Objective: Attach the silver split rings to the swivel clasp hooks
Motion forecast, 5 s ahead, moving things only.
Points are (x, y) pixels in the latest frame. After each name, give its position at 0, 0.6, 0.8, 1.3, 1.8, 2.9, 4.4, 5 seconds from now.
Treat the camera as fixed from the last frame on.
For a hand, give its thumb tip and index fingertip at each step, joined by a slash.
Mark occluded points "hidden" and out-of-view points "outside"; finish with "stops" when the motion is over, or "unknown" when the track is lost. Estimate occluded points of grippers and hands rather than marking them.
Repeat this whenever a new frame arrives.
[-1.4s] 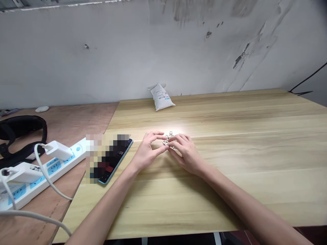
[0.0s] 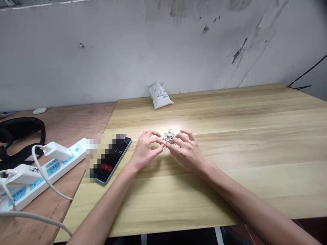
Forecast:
silver swivel clasp hook: (166, 144) (165, 144) (165, 142) (167, 144) (169, 143) (188, 151) hidden hidden
left hand: (164, 144)/(165, 146) (161, 141)/(164, 142) (164, 142)/(166, 142) (165, 142)/(167, 142) (166, 143)/(168, 145) (158, 149)/(161, 147) (161, 141)/(162, 141) (159, 142)/(161, 143)
right hand: (172, 144)/(165, 145) (168, 147)/(167, 151) (166, 146)/(166, 145) (167, 145)/(165, 146) (170, 144)/(171, 146) (192, 148)/(187, 144) (164, 143)/(159, 147) (162, 141)/(158, 149)

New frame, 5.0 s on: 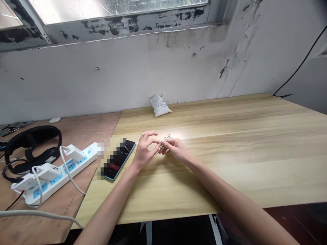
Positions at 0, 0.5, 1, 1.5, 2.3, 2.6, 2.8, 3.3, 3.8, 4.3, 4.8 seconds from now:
silver swivel clasp hook: (161, 143) (161, 143) (161, 144) (159, 144) (158, 146) (161, 145) (157, 149) hidden hidden hidden hidden
silver split ring: hidden hidden hidden (158, 144) (158, 146) (158, 147) (157, 149) (156, 152) (159, 153) stops
left hand: (159, 144)/(161, 144) (160, 145)/(161, 146) (160, 145)/(160, 146) (157, 145)/(158, 147) (157, 146)/(158, 147) (157, 147)/(158, 149) (157, 150)/(157, 152) (153, 151)/(152, 153) (154, 155)/(154, 158) (161, 149)/(162, 149) (161, 148)/(162, 151)
right hand: (161, 142)/(159, 149) (161, 143)/(159, 151) (160, 143)/(159, 149) (161, 144)/(161, 148) (159, 148)/(158, 149) (162, 146)/(163, 147) (161, 149)/(157, 151) (163, 164)/(163, 168) (171, 147)/(171, 148) (164, 147)/(164, 149) (165, 149)/(164, 151)

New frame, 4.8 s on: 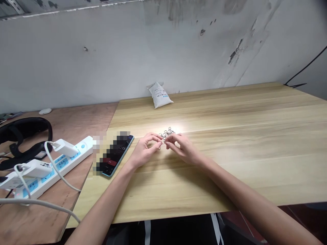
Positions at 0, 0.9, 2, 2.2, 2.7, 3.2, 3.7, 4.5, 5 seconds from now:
right hand: (166, 144)/(165, 147) (167, 143)/(165, 145) (167, 142)/(166, 146) (167, 142)/(166, 146) (165, 145)/(164, 149) (166, 147)/(164, 151) (167, 145)/(165, 146) (164, 145)/(166, 149) (167, 142)/(170, 152)

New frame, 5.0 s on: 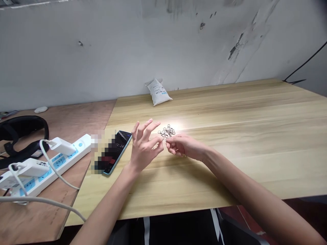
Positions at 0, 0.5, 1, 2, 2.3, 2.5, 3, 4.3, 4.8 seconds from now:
silver swivel clasp hook: (165, 140) (162, 141) (161, 140) (162, 140) (161, 140) (159, 145) (186, 143) hidden hidden
left hand: (162, 140)/(161, 143) (159, 141)/(159, 144) (158, 140)/(157, 143) (160, 140)/(160, 143) (160, 139)/(159, 142) (156, 138)/(156, 141) (153, 144)/(152, 148) (162, 138)/(162, 138) (161, 138)/(161, 137)
right hand: (166, 139)/(169, 149) (162, 142)/(163, 136) (166, 141)/(165, 142) (162, 141)/(163, 141) (162, 143)/(161, 144) (163, 144)/(163, 146) (188, 139)/(187, 142) (164, 139)/(163, 139) (163, 136)/(160, 141)

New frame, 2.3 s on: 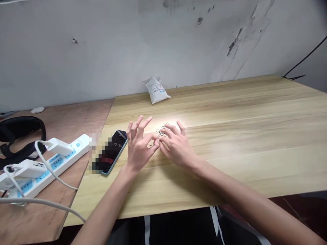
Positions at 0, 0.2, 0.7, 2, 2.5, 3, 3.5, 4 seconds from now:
silver swivel clasp hook: (159, 140) (157, 144) (185, 142) hidden hidden hidden hidden hidden
left hand: (158, 138)/(157, 141) (154, 138)/(154, 140) (151, 144)/(151, 148) (160, 137)/(160, 137) (159, 137)/(159, 136) (159, 133)/(162, 133) (156, 133)/(158, 134) (158, 134)/(160, 135)
right hand: (161, 142)/(159, 143) (162, 143)/(162, 145) (186, 138)/(186, 140) (163, 138)/(161, 138) (161, 136)/(158, 140) (162, 134)/(160, 141) (162, 141)/(162, 142) (163, 137)/(164, 139)

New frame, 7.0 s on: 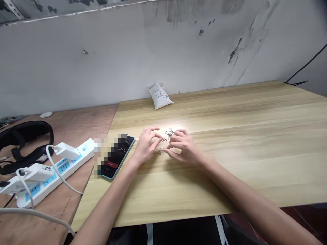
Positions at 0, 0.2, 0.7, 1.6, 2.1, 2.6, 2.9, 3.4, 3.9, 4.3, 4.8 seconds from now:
silver swivel clasp hook: (166, 140) (165, 140) (167, 140) (164, 141) (164, 144) (180, 147) (181, 153) (181, 153) (181, 153) (181, 153) hidden
silver split ring: hidden hidden (165, 140) (163, 139) (163, 137) (156, 144) hidden hidden hidden hidden hidden
left hand: (161, 139)/(162, 141) (163, 138)/(164, 139) (163, 140)/(164, 143) (160, 138)/(162, 140) (160, 137)/(161, 138) (156, 145)/(156, 148) (161, 152)/(160, 154) (157, 147)/(157, 150) (157, 146)/(159, 147) (159, 144)/(160, 145) (167, 143)/(166, 142)
right hand: (165, 149)/(168, 151) (166, 143)/(166, 139) (171, 138)/(167, 140) (167, 146)/(166, 149) (168, 143)/(167, 146) (185, 146)/(182, 149) (184, 143)/(180, 145) (172, 138)/(177, 142) (181, 144)/(181, 145) (175, 140)/(179, 144) (167, 139)/(169, 145)

